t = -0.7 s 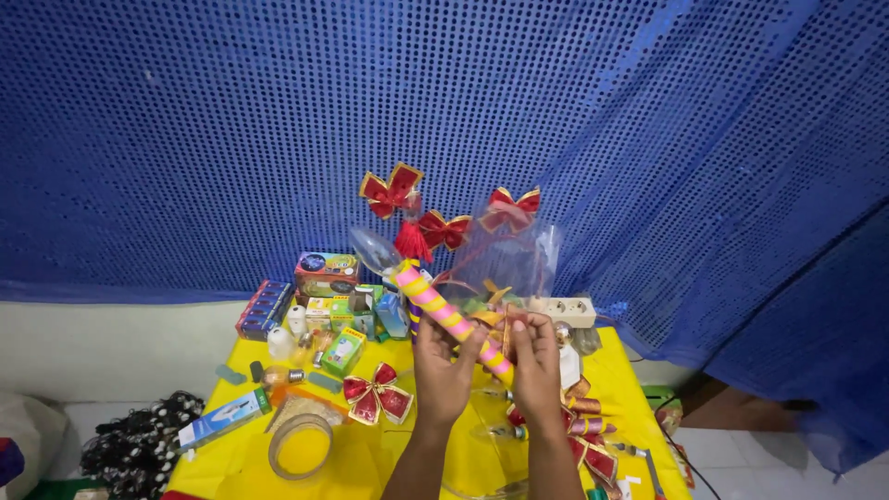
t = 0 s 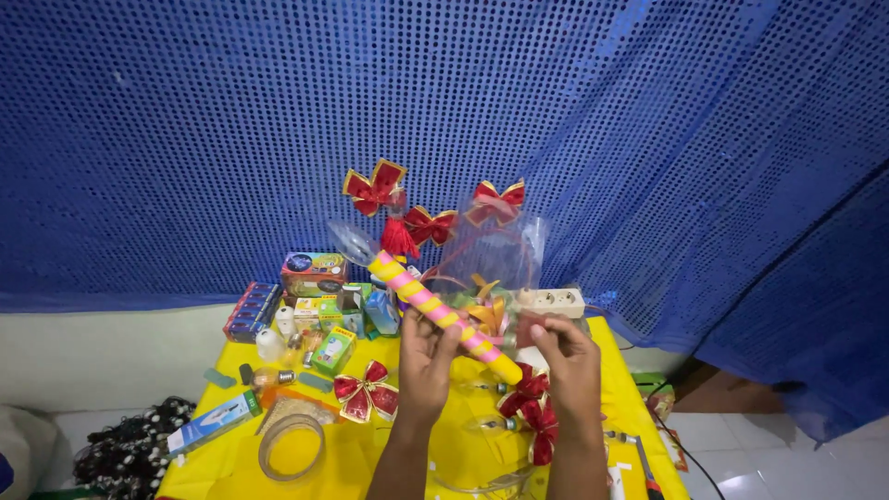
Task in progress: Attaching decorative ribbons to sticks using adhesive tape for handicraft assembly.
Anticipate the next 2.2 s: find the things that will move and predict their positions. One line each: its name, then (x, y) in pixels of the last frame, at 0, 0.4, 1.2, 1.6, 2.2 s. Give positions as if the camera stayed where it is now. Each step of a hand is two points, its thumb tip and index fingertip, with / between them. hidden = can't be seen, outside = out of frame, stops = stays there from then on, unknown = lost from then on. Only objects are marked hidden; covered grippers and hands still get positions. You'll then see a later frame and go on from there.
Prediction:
pink and yellow striped stick with bulb: (429, 306) (436, 308) (443, 318) stops
piece of translucent red tape: (531, 329) (532, 390) (536, 381) (530, 377) (530, 391)
right hand: (537, 334)/(537, 324) (548, 386)/(545, 376) (560, 371)/(555, 363) (551, 379)/(543, 372) (539, 388)/(532, 379)

